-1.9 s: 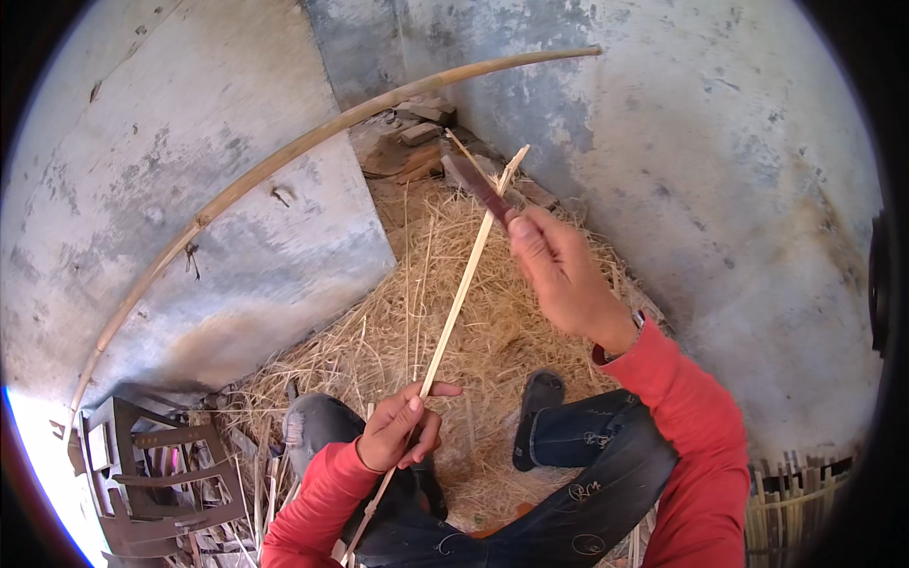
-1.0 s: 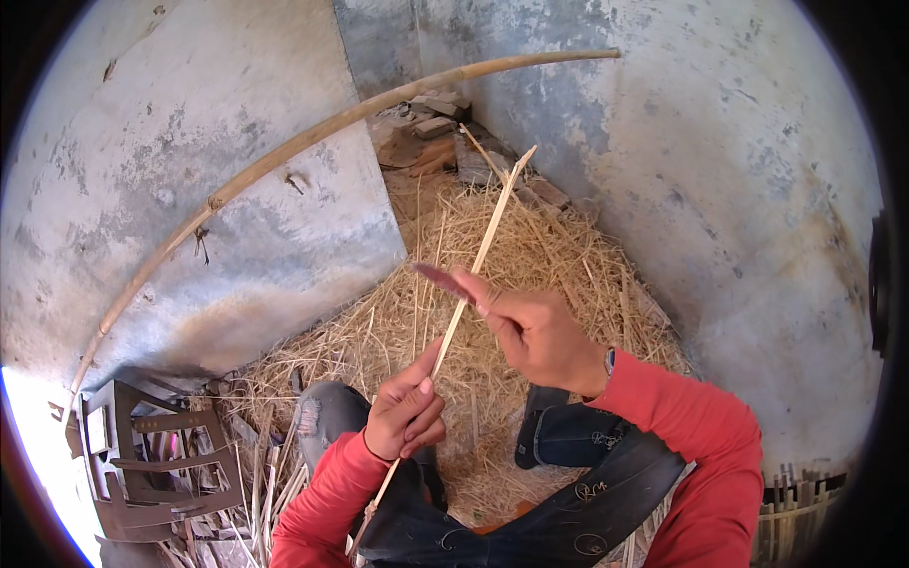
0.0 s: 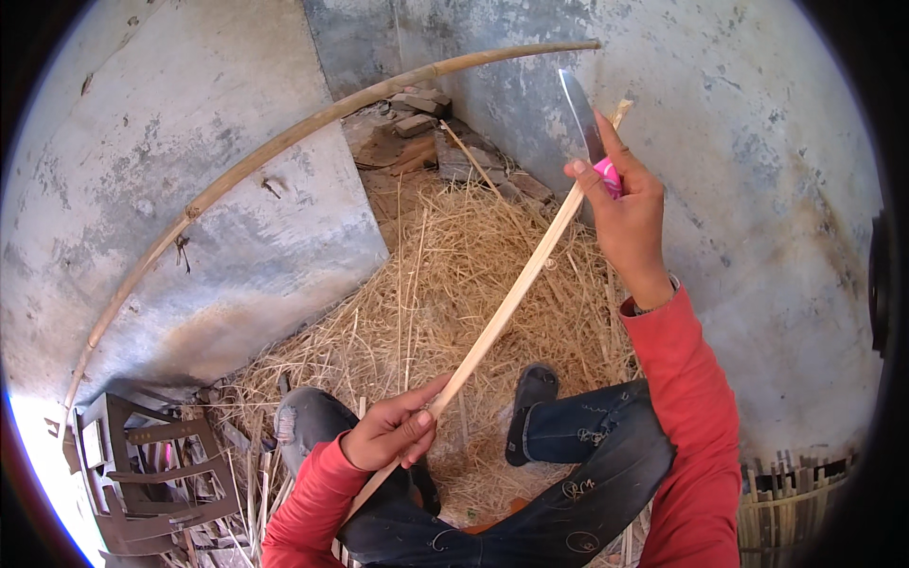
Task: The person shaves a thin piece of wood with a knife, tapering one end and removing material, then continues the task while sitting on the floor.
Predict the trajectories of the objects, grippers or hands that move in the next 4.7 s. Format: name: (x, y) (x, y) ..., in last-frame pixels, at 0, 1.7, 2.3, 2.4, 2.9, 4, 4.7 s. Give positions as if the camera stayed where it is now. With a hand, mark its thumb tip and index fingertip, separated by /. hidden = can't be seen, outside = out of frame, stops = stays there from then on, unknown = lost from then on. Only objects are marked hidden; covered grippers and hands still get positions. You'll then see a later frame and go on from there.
thin pale bamboo strip: (500, 318) (429, 312) (419, 311) (416, 315) (466, 306) (430, 304) (489, 309)
pink-handled knife: (598, 156) (453, 279) (431, 295) (420, 321) (496, 211) (473, 261) (508, 245)
left hand: (427, 416)/(447, 374) (391, 382)/(414, 340) (391, 362)/(412, 340) (390, 359)/(408, 338) (423, 380)/(439, 349) (403, 372)/(420, 334) unknown
right hand: (578, 164)/(590, 118) (475, 294)/(454, 266) (453, 309)/(430, 275) (446, 326)/(421, 294) (480, 230)/(480, 178) (455, 284)/(449, 232) (482, 260)/(488, 202)

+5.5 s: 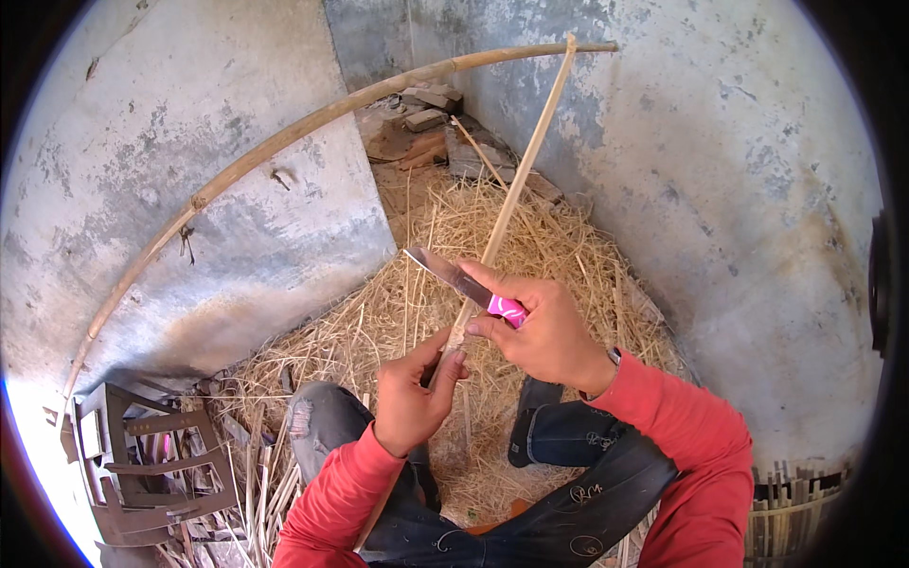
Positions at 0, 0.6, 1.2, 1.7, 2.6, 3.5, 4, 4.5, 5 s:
thin pale bamboo strip: (469, 308) (382, 315) (454, 300) (456, 312) (478, 310) (475, 310) (466, 310) (485, 310) (456, 306)
pink-handled knife: (484, 297) (460, 370) (487, 299) (465, 329) (514, 265) (500, 283) (472, 340) (529, 220) (466, 306)
left hand: (457, 356)/(449, 328) (388, 319)/(394, 303) (447, 349)/(451, 323) (449, 348)/(461, 351) (450, 353)/(484, 348) (444, 362)/(470, 337) (434, 358)/(463, 342) (445, 366)/(475, 342) (423, 350)/(451, 330)
right hand: (477, 321)/(468, 260) (482, 375)/(425, 334) (456, 333)/(474, 313) (475, 333)/(470, 329) (475, 285)/(487, 296) (509, 279)/(524, 300) (469, 333)/(486, 363) (531, 227)/(547, 259) (482, 299)/(491, 324)

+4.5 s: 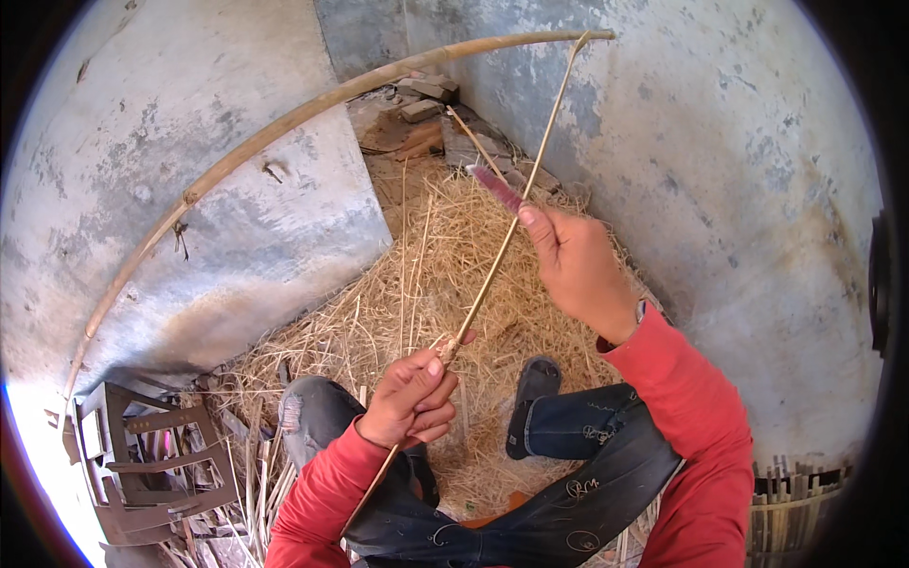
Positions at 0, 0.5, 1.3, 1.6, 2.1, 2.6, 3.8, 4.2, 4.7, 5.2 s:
thin pale bamboo strip: (477, 301) (447, 297) (447, 299) (452, 302) (418, 305) (469, 305) (462, 308) (467, 297) (458, 310) (462, 303)
pink-handled knife: (521, 209) (456, 297) (490, 287) (471, 310) (504, 262) (492, 283) (468, 297) (473, 272) (457, 299) (492, 236)
left hand: (436, 358)/(468, 334) (414, 342)/(443, 322) (436, 351)/(436, 306) (429, 346)/(447, 314) (395, 328)/(427, 309) (444, 362)/(458, 324) (450, 366)/(450, 325) (449, 365)/(445, 333) (452, 365)/(445, 347) (449, 371)/(444, 352)
right hand: (523, 216)/(541, 248) (472, 291)/(483, 315) (459, 305)/(480, 327) (451, 331)/(458, 326) (474, 289)/(491, 297) (454, 314)/(501, 316) (490, 325)/(453, 287) (489, 287)/(468, 256) (478, 322)/(444, 282) (503, 257)/(484, 216)

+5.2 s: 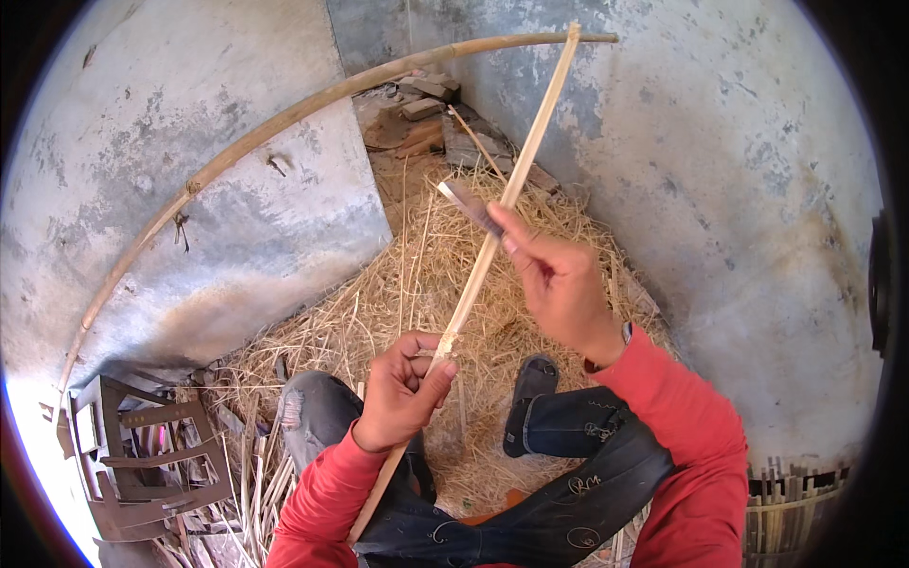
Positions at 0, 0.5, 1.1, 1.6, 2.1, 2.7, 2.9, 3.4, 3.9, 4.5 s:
thin pale bamboo strip: (467, 298) (459, 303) (471, 297) (471, 293) (474, 302) (424, 299) (433, 300) (431, 300) (438, 303) hidden
pink-handled knife: (500, 231) (448, 318) (443, 317) (471, 300) (468, 317) (501, 273) (472, 302) (465, 333) (469, 330) (463, 337)
left hand: (453, 366)/(448, 347) (453, 362)/(443, 341) (458, 366)/(453, 343) (449, 361)/(440, 340) (452, 356)/(464, 342) (407, 330)/(433, 314) (419, 335)/(438, 315) (419, 337)/(435, 322) (415, 335)/(445, 324) unknown
right hand: (509, 253)/(492, 212) (473, 335)/(439, 292) (465, 327)/(434, 292) (463, 329)/(456, 268) (489, 325)/(433, 285) (495, 297)/(484, 235) (482, 320)/(461, 278) (463, 345)/(442, 310) (461, 336)/(480, 340) (463, 358)/(482, 347)

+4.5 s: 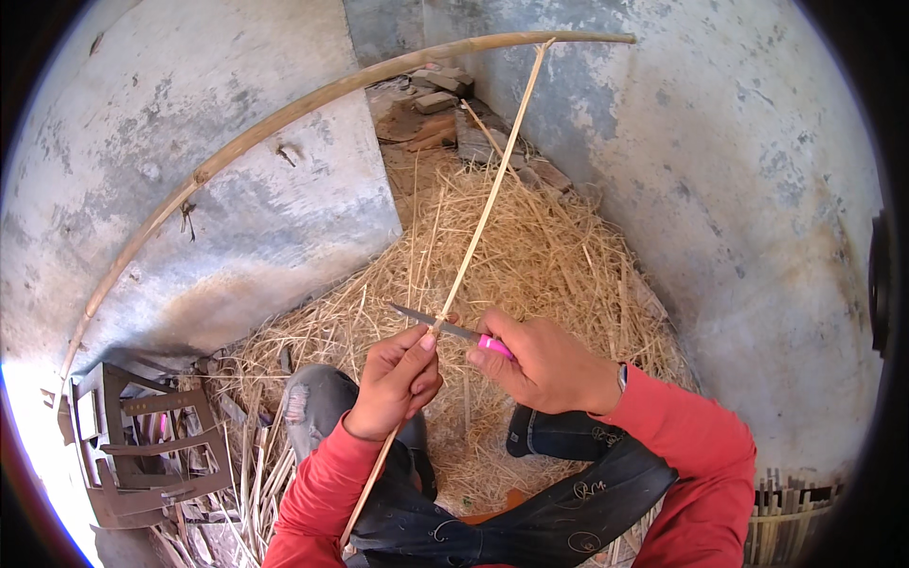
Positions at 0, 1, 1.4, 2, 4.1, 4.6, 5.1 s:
thin pale bamboo strip: hidden (453, 305) (458, 308) (454, 293) (510, 323) (501, 337) (504, 338)
pink-handled knife: (474, 337) (486, 337) (485, 346) (501, 285) (617, 199) (634, 178) (595, 196)
right hand: (474, 358)/(493, 347) (476, 348)/(506, 359) (473, 359)/(501, 352) (468, 328)/(479, 329) (574, 211)/(571, 231) (634, 187)/(620, 204) (593, 206)/(599, 231)

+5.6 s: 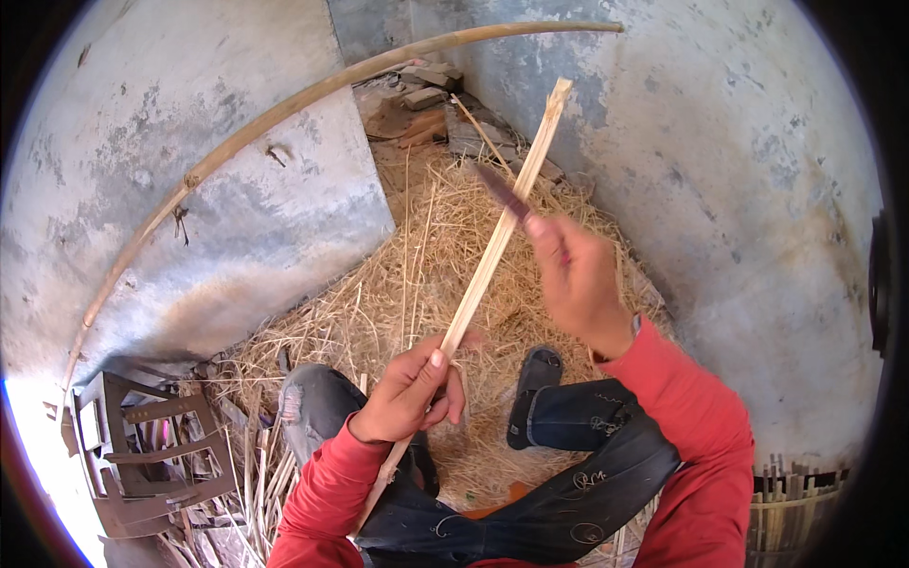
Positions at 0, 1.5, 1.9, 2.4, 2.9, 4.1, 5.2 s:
thin pale bamboo strip: (463, 315) (451, 319) (443, 312) (456, 319) (469, 317) (441, 327) (488, 307)
pink-handled knife: (527, 216) (455, 320) (439, 340) (516, 222) (553, 165) (470, 280) (553, 188)
left hand: (441, 349)/(476, 333) (446, 352)/(450, 314) (433, 345)/(439, 312) (436, 344)/(464, 315) (442, 350)/(470, 315) (428, 343)/(451, 313) (455, 362)/(484, 347)
right hand: (533, 226)/(543, 253) (463, 317)/(492, 322) (453, 326)/(479, 333) (519, 229)/(537, 250) (547, 175)/(563, 209) (479, 273)/(503, 290) (522, 193)/(533, 219)

